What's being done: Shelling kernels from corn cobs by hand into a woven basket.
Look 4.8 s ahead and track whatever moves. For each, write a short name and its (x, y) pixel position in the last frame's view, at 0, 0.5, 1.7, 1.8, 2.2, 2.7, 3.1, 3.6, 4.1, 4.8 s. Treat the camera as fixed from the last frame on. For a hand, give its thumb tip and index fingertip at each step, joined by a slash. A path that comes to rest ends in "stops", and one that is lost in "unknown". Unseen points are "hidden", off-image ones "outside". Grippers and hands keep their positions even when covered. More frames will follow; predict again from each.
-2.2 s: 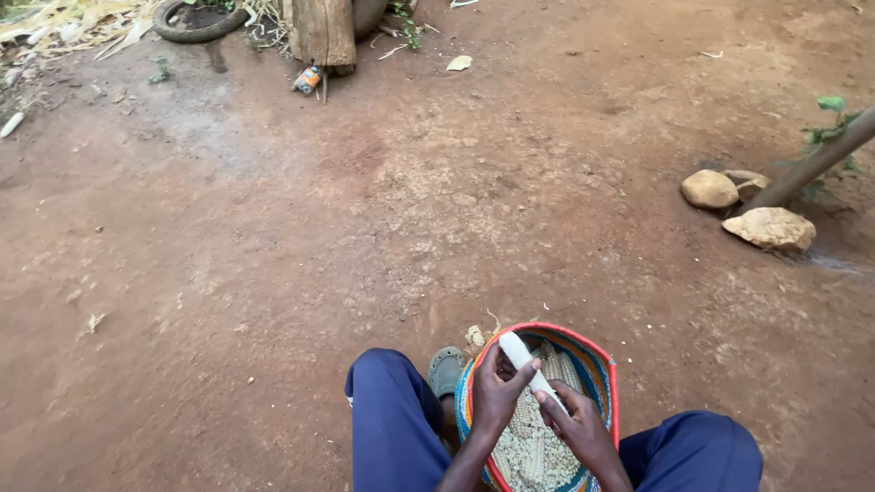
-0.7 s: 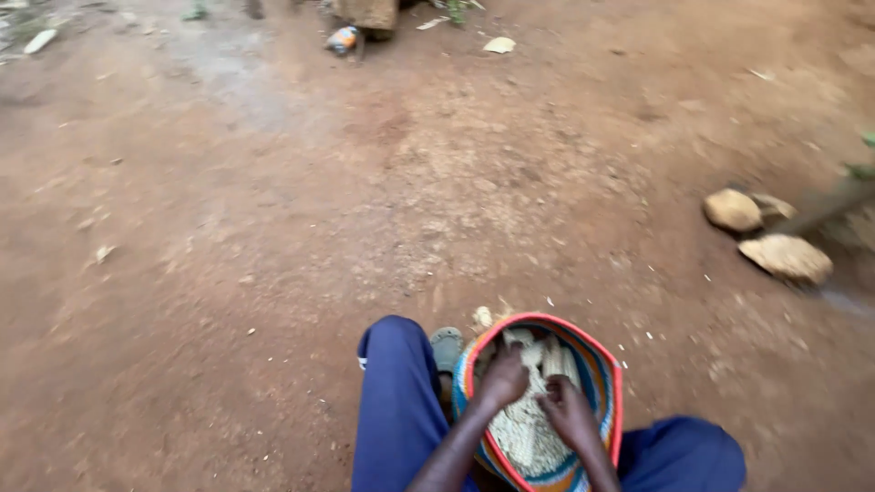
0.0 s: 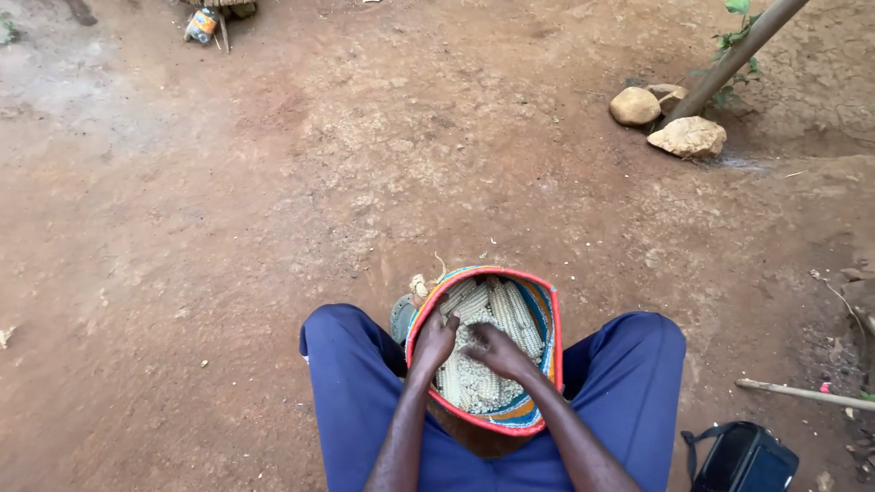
colorful woven basket: (485, 350) (489, 348) (485, 340) (485, 340) (485, 340) (485, 340) (485, 340) (478, 330) (473, 321) (473, 321)
white corn cob: hidden hidden (459, 314) (461, 311) (465, 314) (466, 307) (459, 307) (441, 294) (430, 283) (455, 264)
curled strip of corn husk: hidden hidden (458, 376) (458, 373) (468, 388) (560, 296) (641, 216) (613, 230) stops
left hand: (457, 312)/(445, 297) (463, 305)/(442, 328) (457, 296)/(457, 287) (465, 295)/(459, 283) (481, 308)/(450, 281) (484, 327)/(467, 275) (473, 314)/(461, 282) (455, 295)/(434, 265) (434, 278)/(424, 253) (471, 288)/(463, 268)
right hand: (459, 350)/(468, 326) (495, 323)/(517, 300) (468, 356)/(464, 348) (466, 362)/(464, 362) (465, 364)/(468, 373) unknown

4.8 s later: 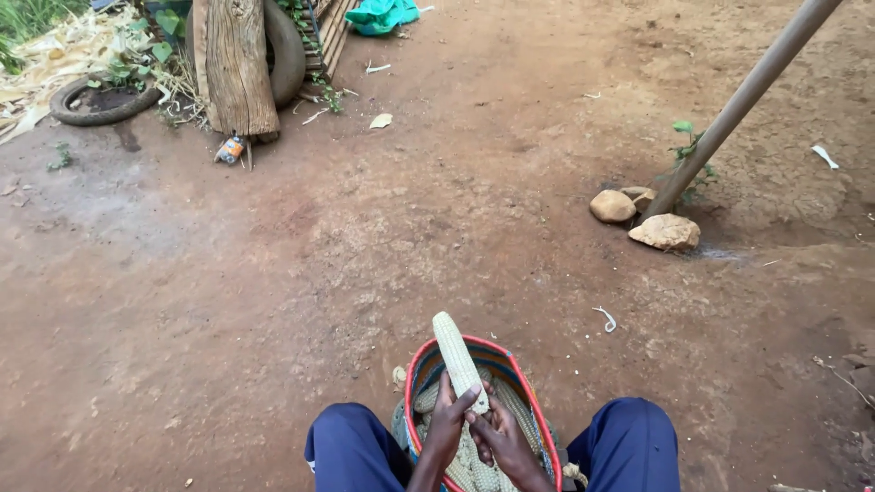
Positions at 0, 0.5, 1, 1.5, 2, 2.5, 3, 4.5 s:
left hand: (478, 387)/(469, 366) (466, 386)/(460, 375) (478, 390)/(471, 370) (474, 388)/(468, 373) (480, 404)/(457, 360) (475, 404)/(446, 353) (474, 416)/(452, 358) (466, 419)/(454, 358)
right hand: (468, 415)/(478, 381) (467, 420)/(464, 395) (463, 424)/(466, 400) (463, 427)/(463, 402) (471, 415)/(467, 405) (488, 382)/(484, 371) (480, 387)/(479, 365) (472, 397)/(477, 367)

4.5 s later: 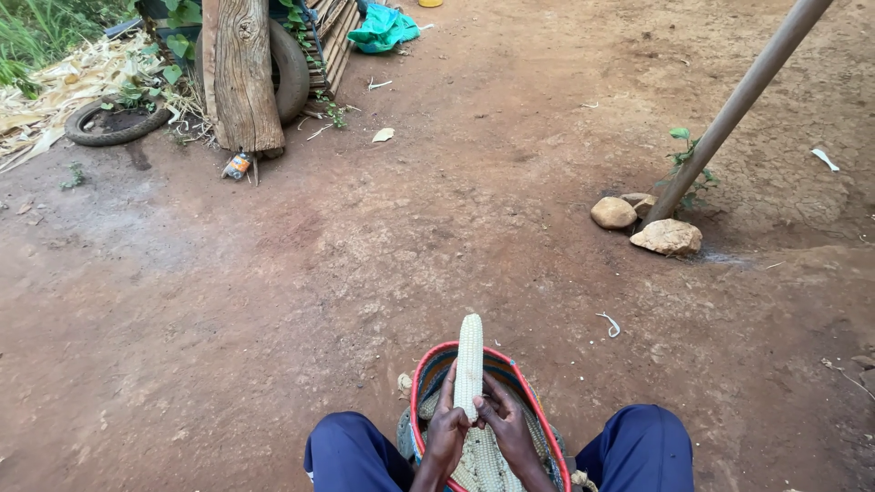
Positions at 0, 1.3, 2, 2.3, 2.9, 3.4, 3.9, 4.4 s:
left hand: (469, 421)/(456, 361) (479, 421)/(472, 368) (473, 412)/(471, 368) (469, 421)/(466, 372) (479, 413)/(471, 373) (476, 427)/(472, 375) (487, 409)/(474, 375) (482, 416)/(471, 371)

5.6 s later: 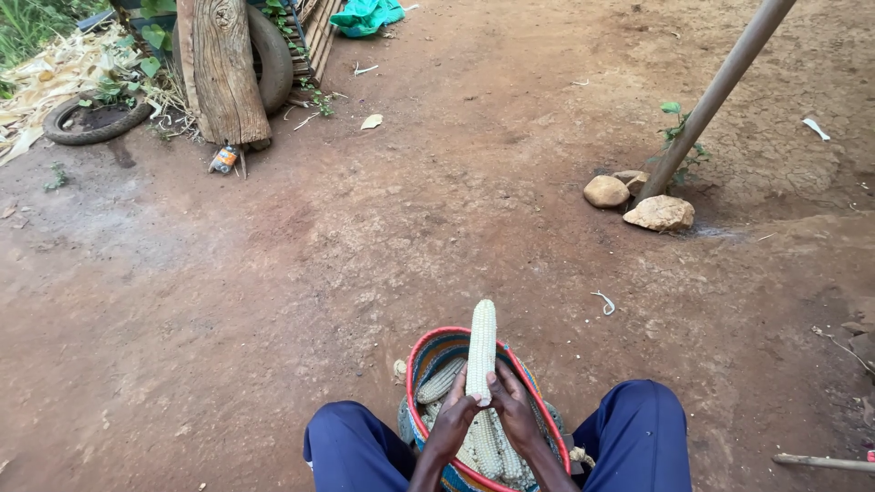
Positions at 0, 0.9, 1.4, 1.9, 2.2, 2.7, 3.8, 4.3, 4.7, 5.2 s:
left hand: (479, 392)/(473, 359) (489, 393)/(473, 358) (486, 397)/(474, 359) (488, 401)/(480, 356) (489, 404)/(473, 358) (494, 401)/(479, 356) stops

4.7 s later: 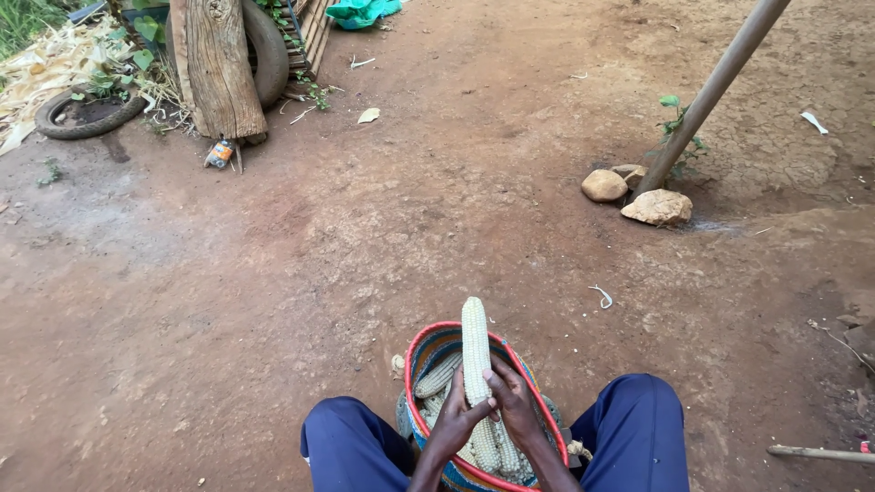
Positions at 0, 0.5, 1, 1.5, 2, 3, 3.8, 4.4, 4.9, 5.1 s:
white corn cob: (476, 351) (475, 352) (474, 351) (470, 352) (472, 351) (492, 356) (490, 355) (503, 348) (500, 352) (498, 353)
left hand: (496, 397)/(475, 351) (492, 394)/(477, 356) (489, 400)/(476, 356) (486, 389)/(476, 360) (488, 399)/(476, 359) (493, 401)/(492, 359) (488, 401)/(491, 376) (491, 393)/(487, 387) (489, 387)/(488, 390) (488, 385)/(488, 396)
right hand: (485, 372)/(479, 350) (484, 371)/(477, 352) (485, 374)/(479, 353) (480, 374)/(475, 353) (483, 375)/(476, 353) (486, 372)/(495, 346) (479, 375)/(495, 347) (494, 370)/(508, 347) stops

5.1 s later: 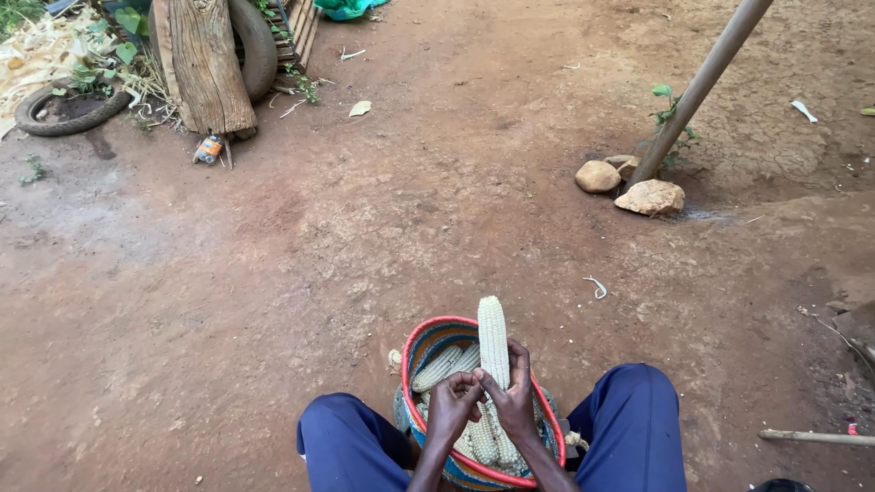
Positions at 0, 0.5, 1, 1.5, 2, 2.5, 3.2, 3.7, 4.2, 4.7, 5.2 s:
white corn cob: (494, 346) (501, 342) (493, 344) (498, 341) (493, 342) (494, 339) (459, 361) (452, 360) (440, 360) stops
left hand: (484, 377)/(484, 389) (488, 384)/(488, 386) (483, 385)/(485, 389) (484, 383)/(486, 386) (482, 383)/(487, 385) (473, 380)/(475, 385) (453, 366)/(450, 352) (444, 363)/(445, 351) (436, 362)/(431, 353) (434, 360)/(425, 352) (446, 362)/(431, 351)
right hand: (479, 372)/(503, 340) (486, 366)/(507, 340) (481, 369)/(501, 341) (483, 368)/(504, 341) (480, 368)/(502, 339) (487, 364)/(500, 340) (456, 393)/(451, 370) (456, 409)/(450, 372) (450, 407)/(448, 375) (457, 400)/(451, 371) (459, 406)/(449, 381)

